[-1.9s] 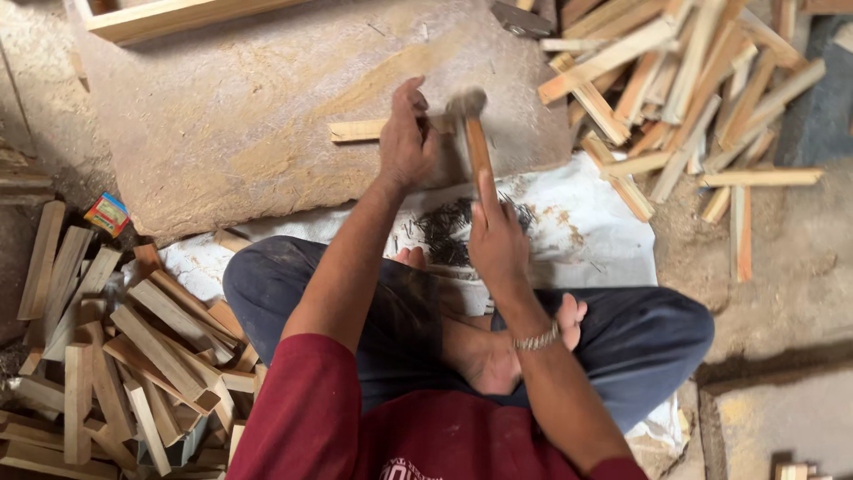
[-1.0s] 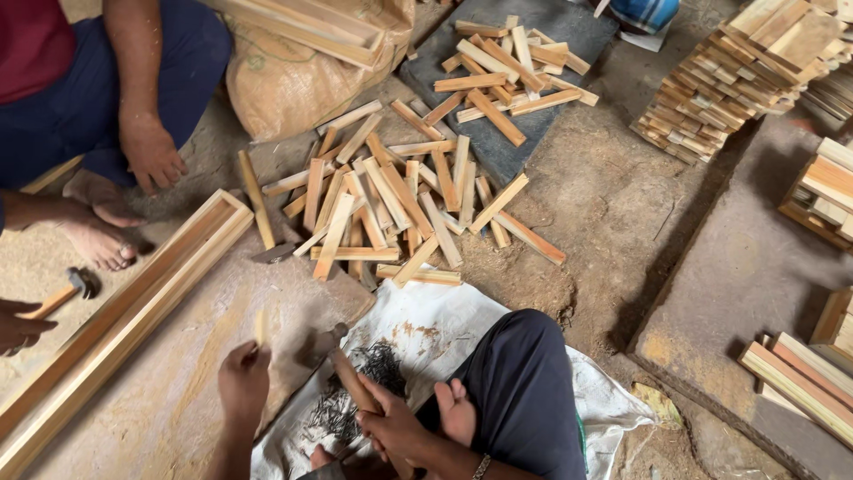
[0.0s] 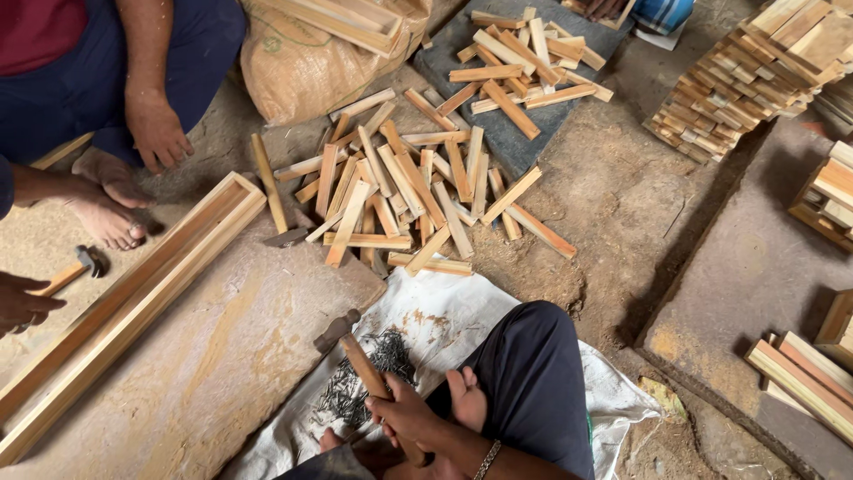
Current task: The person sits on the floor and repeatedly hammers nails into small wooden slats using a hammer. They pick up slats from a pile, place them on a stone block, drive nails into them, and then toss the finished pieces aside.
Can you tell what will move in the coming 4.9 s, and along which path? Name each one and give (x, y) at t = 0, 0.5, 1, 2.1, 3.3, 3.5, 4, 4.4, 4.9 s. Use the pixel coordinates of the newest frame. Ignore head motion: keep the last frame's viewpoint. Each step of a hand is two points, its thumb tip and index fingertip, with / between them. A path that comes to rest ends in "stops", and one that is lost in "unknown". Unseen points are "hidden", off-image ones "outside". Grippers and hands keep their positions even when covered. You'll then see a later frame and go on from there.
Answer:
tapered-head hammer with yellowish handle: (272, 196) (272, 196) (272, 196) (272, 196) (272, 196) (272, 196) (272, 196) (288, 211) (394, 214)
right hand: (367, 403)/(368, 388) (368, 400)/(372, 394) (365, 402)/(369, 397) (380, 397)/(382, 387) (379, 399)/(383, 396) (378, 397)/(382, 394) (342, 299)/(336, 281) (308, 244)/(315, 230) (396, 293)/(402, 275)

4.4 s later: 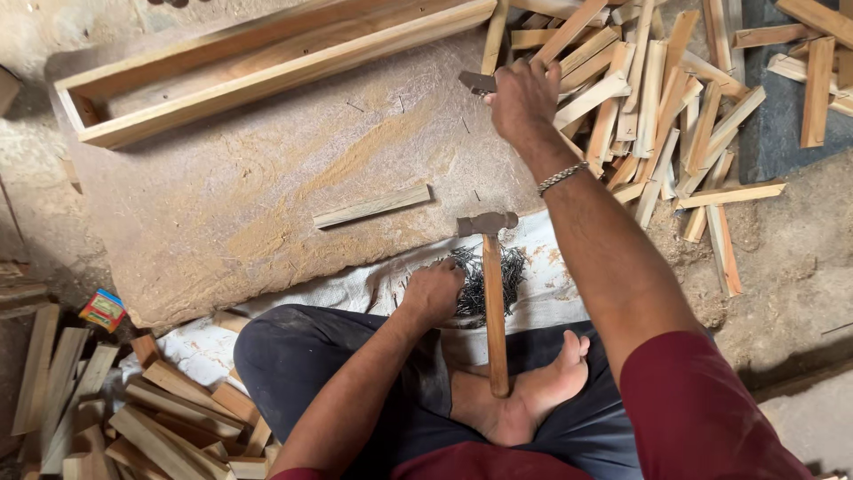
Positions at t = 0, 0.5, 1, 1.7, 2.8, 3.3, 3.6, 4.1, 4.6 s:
ball-peen hammer with wooden handle: (493, 291) (493, 291) (493, 291) (493, 291) (486, 284) (482, 291) (487, 289) (475, 235) (477, 224)
tapered-head hammer with yellowish handle: (493, 43) (666, 147) (601, 274) (587, 280) (564, 297) stops
left hand: (445, 288)/(454, 283) (459, 289)/(457, 284) (454, 272)/(446, 262) (451, 263)/(456, 249) (409, 197)/(412, 197) (401, 188)/(408, 185) (412, 189)/(414, 187) (418, 191)/(400, 149) (414, 188)/(389, 144)
right hand: (485, 97)/(500, 85) (576, 226)/(598, 214) (534, 267)/(554, 277) (561, 279)/(560, 266) (466, 326)/(476, 306) (468, 329)/(459, 322) (486, 326)/(473, 308) (477, 292)/(493, 251) (476, 279)/(487, 240)

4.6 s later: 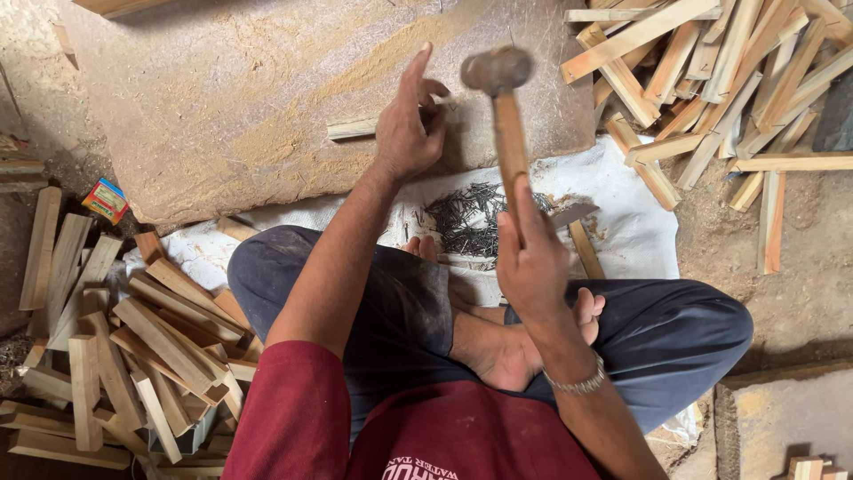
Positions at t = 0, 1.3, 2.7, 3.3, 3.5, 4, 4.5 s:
ball-peen hammer with wooden handle: (510, 149) (508, 192) (482, 158) (511, 201) stops
short pale wooden slat: (381, 125) (411, 57) (363, 116) stops
left hand: (442, 109)/(421, 50) (363, 36)/(339, 28) (481, 225)/(479, 216) (452, 198)/(462, 188) (459, 200)/(466, 183) (408, 104)/(415, 77) (409, 100)/(423, 88)
right hand: (498, 214)/(518, 172) (494, 244)/(518, 202) (481, 200)/(495, 158) (506, 241)/(523, 198) (506, 239)/(522, 196) (505, 243)/(521, 200) (506, 247)/(521, 204)

